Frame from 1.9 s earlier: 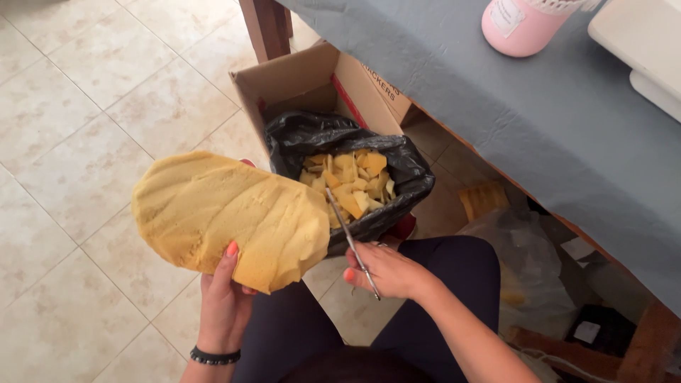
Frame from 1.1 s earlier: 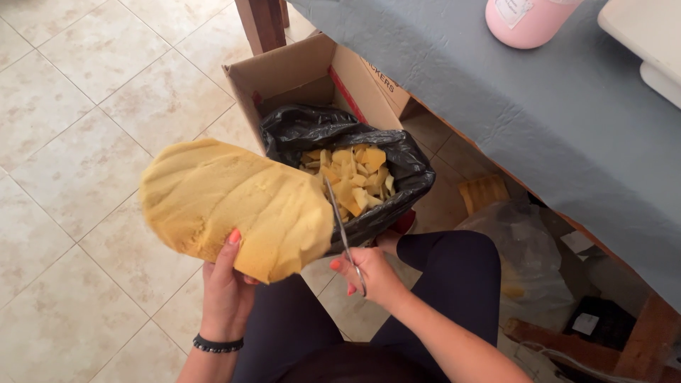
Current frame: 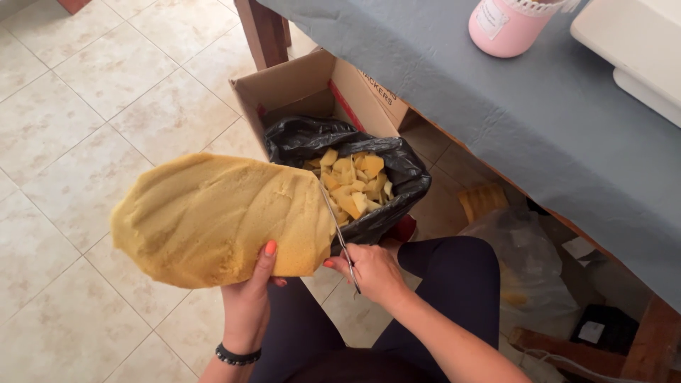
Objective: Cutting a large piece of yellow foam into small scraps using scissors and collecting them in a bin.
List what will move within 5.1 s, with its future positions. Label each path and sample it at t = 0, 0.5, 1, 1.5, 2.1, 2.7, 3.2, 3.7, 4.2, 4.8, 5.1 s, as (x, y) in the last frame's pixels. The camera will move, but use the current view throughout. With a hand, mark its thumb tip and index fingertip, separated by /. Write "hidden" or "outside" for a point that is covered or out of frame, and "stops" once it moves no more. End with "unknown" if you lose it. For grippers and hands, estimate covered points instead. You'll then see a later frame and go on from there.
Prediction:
large yellow foam piece: (223, 221) (231, 216) (225, 221) (227, 215) (227, 230) (232, 219) (221, 219) (217, 210) (239, 223) (244, 215) (239, 215)
left hand: (271, 244)/(260, 236) (254, 240)/(250, 230) (264, 248)/(259, 240) (254, 241)/(248, 229) (269, 249)/(267, 242) (263, 240)/(257, 229) (261, 240)/(252, 229) (241, 235)/(237, 224) (261, 245)/(260, 233) (261, 236)/(260, 227) (252, 236)/(254, 227)
right hand: (327, 262)/(351, 266) (339, 257)/(352, 268) (326, 264)/(346, 269) (336, 253)/(347, 274) (318, 266)/(339, 268) (321, 265)/(343, 286) (317, 264)/(341, 278) (339, 257)/(349, 282) (323, 267)/(325, 281) (322, 252)/(335, 291) (346, 241)/(347, 274)

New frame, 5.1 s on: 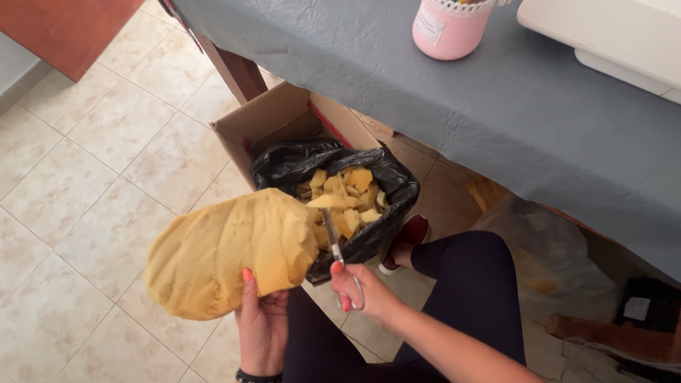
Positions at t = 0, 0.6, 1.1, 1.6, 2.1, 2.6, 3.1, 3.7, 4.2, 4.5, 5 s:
large yellow foam piece: (232, 254) (219, 254) (218, 263) (216, 258) (223, 257) (234, 261) (240, 257) (182, 265) (347, 196) (314, 170) (332, 264)
metal scissors: (336, 252) (341, 285) (337, 258) (340, 257) (336, 282) (333, 269) (334, 266) (359, 257) (399, 265) (413, 259) (430, 252)
left hand: (247, 274)/(249, 263) (239, 279)/(233, 262) (236, 289)/(231, 267) (234, 281)/(229, 263) (243, 282)/(236, 261) (256, 284)/(248, 265) (258, 280)/(252, 264) (238, 287)/(215, 263) (316, 233)/(310, 210) (316, 222)/(291, 194) (278, 247)/(289, 244)
right hand: (338, 265)/(347, 296) (337, 302)/(349, 329) (331, 272)/(350, 307) (330, 272)/(356, 296) (329, 291)/(341, 318) (320, 285)/(350, 305) (321, 280)/(348, 307) (365, 264)/(360, 297) (390, 272)/(387, 298) (398, 270)/(390, 289) (443, 273)/(402, 287)

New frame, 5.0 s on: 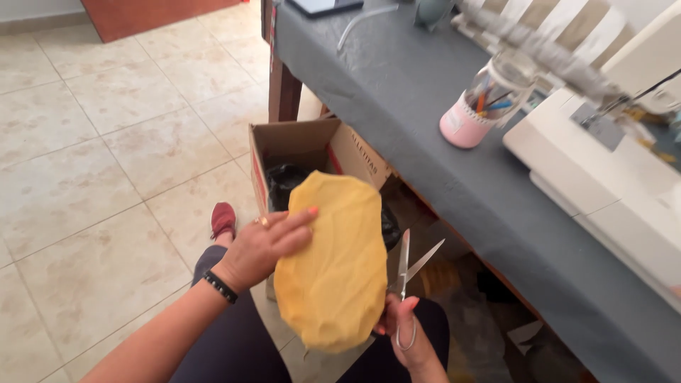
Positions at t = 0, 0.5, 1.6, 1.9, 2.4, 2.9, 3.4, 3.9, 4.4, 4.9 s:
large yellow foam piece: (332, 261) (332, 264) (328, 266) (328, 256) (278, 263) (270, 283) (277, 280) (269, 280) (272, 289) (269, 283)
metal scissors: (403, 285) (389, 289) (320, 317) (336, 302) (361, 279) (330, 273) (333, 272) (345, 283) (331, 282) (338, 272)
left hand: (293, 232)/(304, 232) (280, 252)/(282, 216) (310, 279)/(323, 250) (305, 264)/(311, 228) (271, 260)/(248, 227) (270, 264)/(252, 243) (282, 246)/(263, 240) (277, 252)/(266, 234) (290, 261)/(273, 251) (293, 255)/(275, 245)
right hand: (411, 303)/(368, 312) (358, 307)/(350, 281) (349, 306)/(345, 287) (366, 314)/(350, 316) (341, 315)/(361, 307) (309, 301)/(345, 298) (319, 287)/(340, 309) (325, 307)/(354, 302) (318, 300)/(340, 306) (325, 288)/(339, 306)

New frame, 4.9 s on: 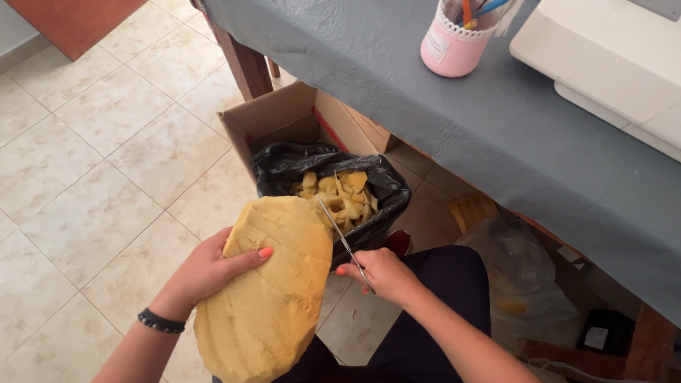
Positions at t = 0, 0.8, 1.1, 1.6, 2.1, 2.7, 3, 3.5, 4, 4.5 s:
large yellow foam piece: (266, 288) (262, 304) (258, 297) (261, 284) (269, 280) (264, 280) (266, 281) (261, 277) (265, 285) (267, 279)
metal scissors: (347, 247) (341, 252) (346, 241) (350, 262) (340, 257) (346, 266) (337, 261) (349, 248) (337, 268) (335, 248)
left hand: (281, 255)/(265, 243) (279, 272)/(269, 250) (277, 264)/(269, 246) (273, 268)/(272, 241) (283, 257)/(281, 240) (256, 258)/(267, 237) (261, 260)/(269, 244) (252, 257)/(261, 237) (258, 265)/(263, 248) (258, 250)/(263, 241)
right hand: (336, 268)/(357, 280) (334, 279)/(364, 271) (338, 265)/(360, 276) (340, 297)/(366, 277) (327, 281)/(354, 288) (344, 289)/(356, 288) (326, 280)/(349, 289) (345, 270)/(351, 284) (320, 301)/(349, 282) (324, 274)/(347, 287)

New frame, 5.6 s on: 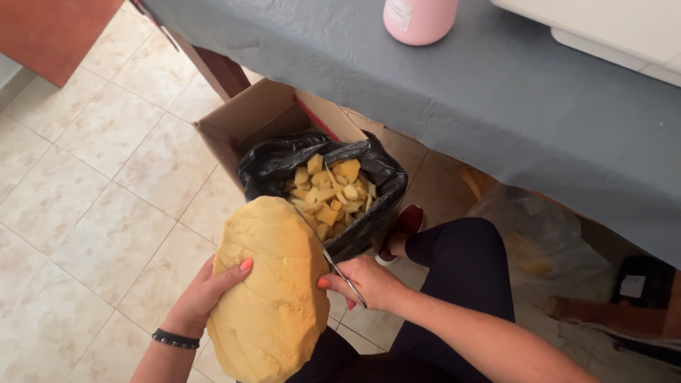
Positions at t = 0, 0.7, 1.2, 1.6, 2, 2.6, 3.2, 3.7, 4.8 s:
large yellow foam piece: (269, 289) (231, 277) (215, 265) (256, 276) (296, 228) (279, 260) (225, 288) (233, 303) (227, 277)
metal scissors: (329, 259) (355, 247) (390, 270) (380, 300) (408, 252) (384, 252) (381, 258) (344, 273) (355, 276)
left hand: (251, 264)/(265, 251) (197, 259)/(213, 240) (194, 307)/(200, 267) (212, 313)/(221, 266) (234, 313)/(238, 272) (243, 320)/(239, 265) (213, 321)/(202, 279) (228, 327)/(218, 285) (211, 316)/(212, 281)
right hand: (318, 282)/(353, 295) (368, 252)/(363, 286) (373, 293)/(383, 300) (357, 326)/(367, 249) (368, 288)/(377, 248) (376, 290)/(369, 289) (367, 295)/(387, 289) (340, 321)/(374, 285) (348, 313)/(354, 294)

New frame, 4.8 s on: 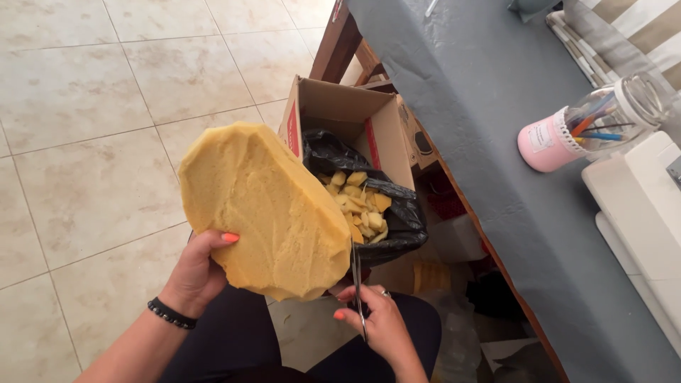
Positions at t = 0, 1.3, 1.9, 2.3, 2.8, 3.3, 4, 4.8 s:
metal scissors: (356, 286) (346, 286) (351, 261) (366, 251) (353, 267) (345, 255) stops
left hand: (232, 236)/(243, 207) (238, 222)/(242, 193) (266, 239)/(258, 208) (264, 232)/(254, 202) (267, 242)/(260, 210) (265, 239)/(256, 211) (271, 241)/(258, 212) (259, 229)/(255, 208)
right hand: (335, 312)/(341, 300) (322, 306)/(339, 287) (332, 273)/(333, 285) (353, 270)/(351, 281) (342, 277)/(337, 284) (330, 269)/(330, 291) (345, 269)/(320, 291) (341, 269)/(328, 299)

